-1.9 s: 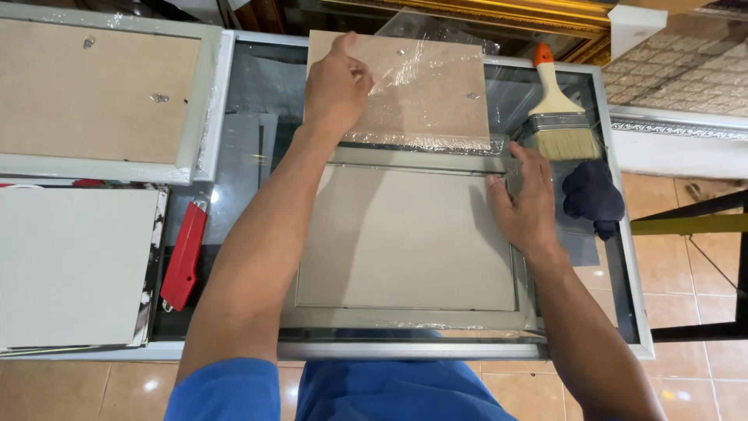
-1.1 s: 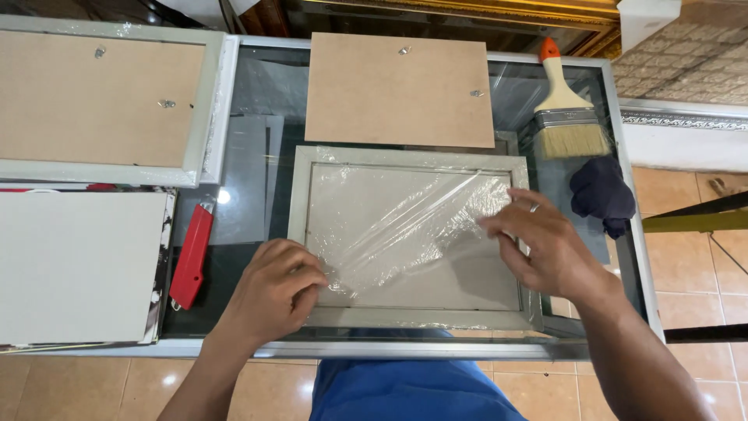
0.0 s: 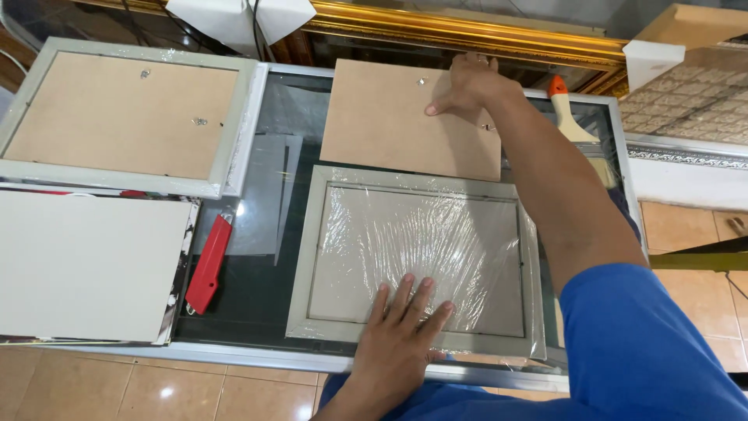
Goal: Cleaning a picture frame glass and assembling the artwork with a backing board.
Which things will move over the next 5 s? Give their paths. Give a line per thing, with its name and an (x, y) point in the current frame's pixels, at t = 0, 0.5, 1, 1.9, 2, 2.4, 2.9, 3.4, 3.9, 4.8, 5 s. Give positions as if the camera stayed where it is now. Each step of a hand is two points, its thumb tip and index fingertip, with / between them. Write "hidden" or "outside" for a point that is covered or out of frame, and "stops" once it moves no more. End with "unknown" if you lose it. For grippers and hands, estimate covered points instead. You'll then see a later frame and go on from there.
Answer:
clear plastic film: (421, 257) (429, 231) (438, 204) hidden hidden hidden hidden hidden hidden hidden hidden
brown backing board: (413, 120) (418, 223) (412, 285) (417, 258) stops
left hand: (446, 353)/(446, 304) (440, 354)/(443, 306) (439, 350)/(437, 328) (363, 319)/(324, 267) (364, 320)/(322, 268) (360, 319)/(342, 278) (354, 214)/(354, 202) (357, 177)/(355, 179) (310, 233)/(305, 237) (342, 311)/(339, 306) (348, 324)/(349, 317)
right hand: (431, 115)/(459, 66) (475, 159)/(494, 159) (449, 367)/(421, 304) (447, 340)/(488, 278) (446, 340)/(489, 279) (449, 332)/(488, 289) (485, 227)/(488, 210) (488, 197)/(492, 200) (516, 255)/(519, 261) (479, 333)/(476, 326) (483, 340)/(480, 332)

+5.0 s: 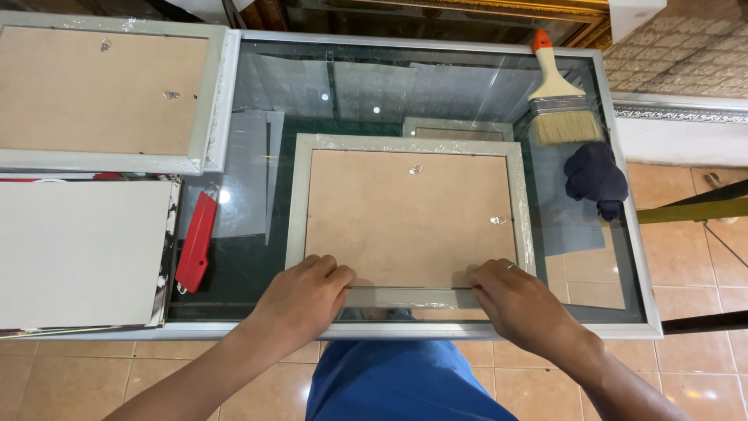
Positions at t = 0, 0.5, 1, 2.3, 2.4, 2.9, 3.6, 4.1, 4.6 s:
white picture frame with tulip print: (410, 219) (410, 219) (410, 219) (410, 219) (410, 219) (410, 219) (408, 223) (412, 170) (392, 177)
left hand: (344, 286)/(345, 281) (333, 264)/(331, 270) (300, 215)/(296, 221) (338, 159)/(338, 155) (341, 200)/(343, 197) (343, 284)/(341, 283) (313, 216)/(283, 202) (262, 150)/(249, 176) (230, 144)/(237, 180)
right hand: (477, 292)/(475, 285) (487, 261)/(481, 265) (514, 218)/(520, 224) (479, 165)/(479, 162) (479, 201)/(477, 204) (481, 289)/(478, 288) (493, 223)/(526, 207) (551, 149)/(575, 174) (569, 180)/(554, 167)

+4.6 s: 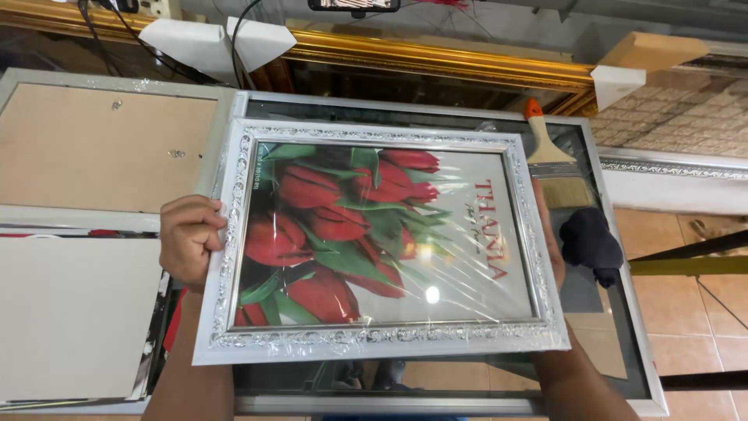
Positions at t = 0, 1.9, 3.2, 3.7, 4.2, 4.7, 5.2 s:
white picture frame with tulip print: (383, 237) outside (454, 245) stops
plastic-wrapped picture frame with brown backing: (101, 150) (101, 150) (101, 150) (101, 150) (101, 150) (92, 155) (75, 168)
left hand: (216, 205)/(222, 239) (348, 173)/(315, 136) (348, 175)/(314, 139) (346, 173)/(317, 142) (109, 97)/(84, 82) outside outside
right hand: (561, 238)/(545, 222) outside outside (419, 187)/(428, 159) (423, 188)/(431, 161) (428, 192)/(435, 165) (432, 187)/(438, 163)

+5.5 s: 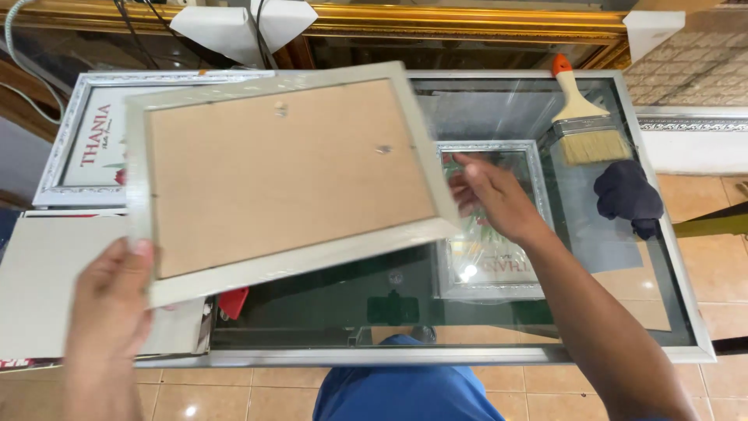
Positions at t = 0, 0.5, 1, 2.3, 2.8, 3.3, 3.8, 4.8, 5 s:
plastic-wrapped picture frame with brown backing: (286, 178) (420, 183) (416, 199) (424, 223) stops
red utility knife: (233, 299) (233, 299) (233, 299) (233, 299) (233, 299) (233, 299) (270, 226) (313, 209) (328, 280)
left hand: (142, 236)/(155, 248) (305, 212)/(312, 224) (313, 238)/(298, 235) (329, 160)/(319, 145) (329, 160)/(319, 145) (270, 203)/(243, 172) (285, 215)/(258, 179) (328, 148)/(324, 145) (328, 148)/(324, 147)
right hand: (469, 170)/(456, 159) (532, 190)/(527, 191) (526, 207)/(532, 208) (517, 167)/(520, 144) (516, 168)/(518, 145) (516, 168)/(521, 146) (484, 190)/(485, 149) (359, 228)/(350, 204) (367, 299)/(353, 275)

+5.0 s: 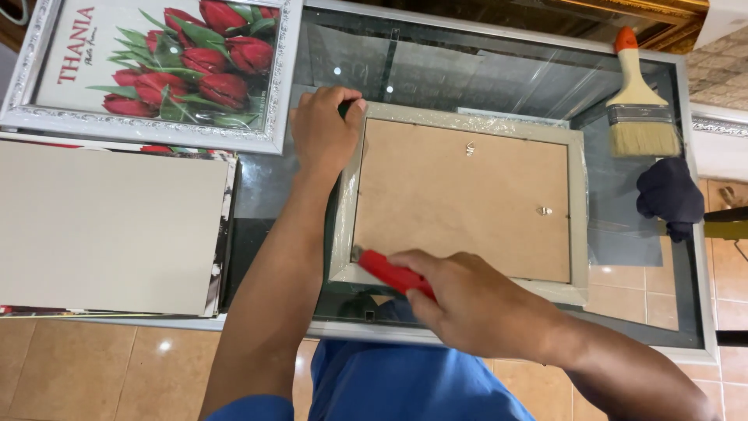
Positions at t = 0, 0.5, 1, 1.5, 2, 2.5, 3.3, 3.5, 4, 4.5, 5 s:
red utility knife: (395, 272) (415, 121) (563, 141) (621, 162) (635, 293) (424, 162) (409, 262) (493, 266) (619, 257) (413, 117) (619, 142)
left hand: (364, 105)/(359, 103) (355, 106)/(358, 101) (364, 110)/(356, 103) (375, 114)/(357, 102) (378, 112)/(359, 102) (367, 109)/(362, 101) stops
right hand: (417, 291)/(395, 259) (446, 130)/(416, 117) (597, 152)/(567, 137) (650, 180)/(628, 157) (655, 310)/(641, 286) (439, 191)/(426, 153) (456, 276)/(412, 257) (543, 267)/(498, 262) (664, 251)/(622, 245) (449, 121)/(415, 112) (660, 152)/(630, 141)

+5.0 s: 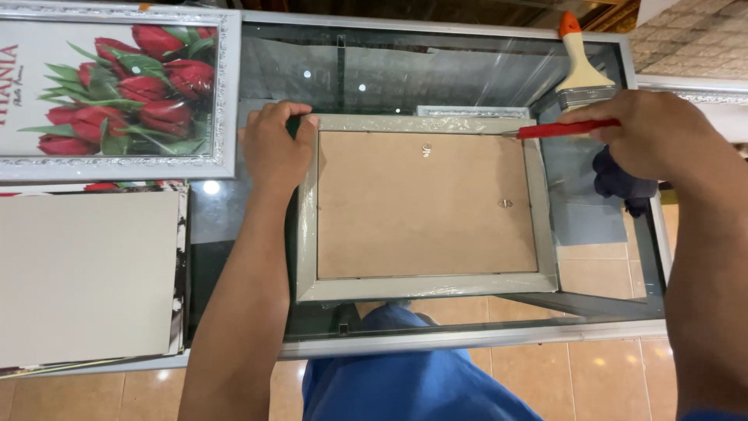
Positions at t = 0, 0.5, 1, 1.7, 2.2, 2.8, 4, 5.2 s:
red utility knife: (563, 129) (564, 153) (593, 294) (350, 162) (366, 268) (595, 248) (209, 264) (209, 264)
left hand: (311, 122)/(307, 116) (312, 119)/(309, 113) (313, 121)/(309, 115) (316, 120)/(310, 115) (312, 119)/(307, 115) (306, 116)/(300, 105) (311, 162)/(302, 155) (366, 134)/(364, 133)
right hand: (602, 134)/(574, 125) (588, 169)/(574, 146) (611, 306)/(594, 282) (362, 181)/(351, 165) (406, 275)/(372, 263) (632, 245)/(602, 229) (510, 132)/(513, 124) (484, 134)/(488, 132)

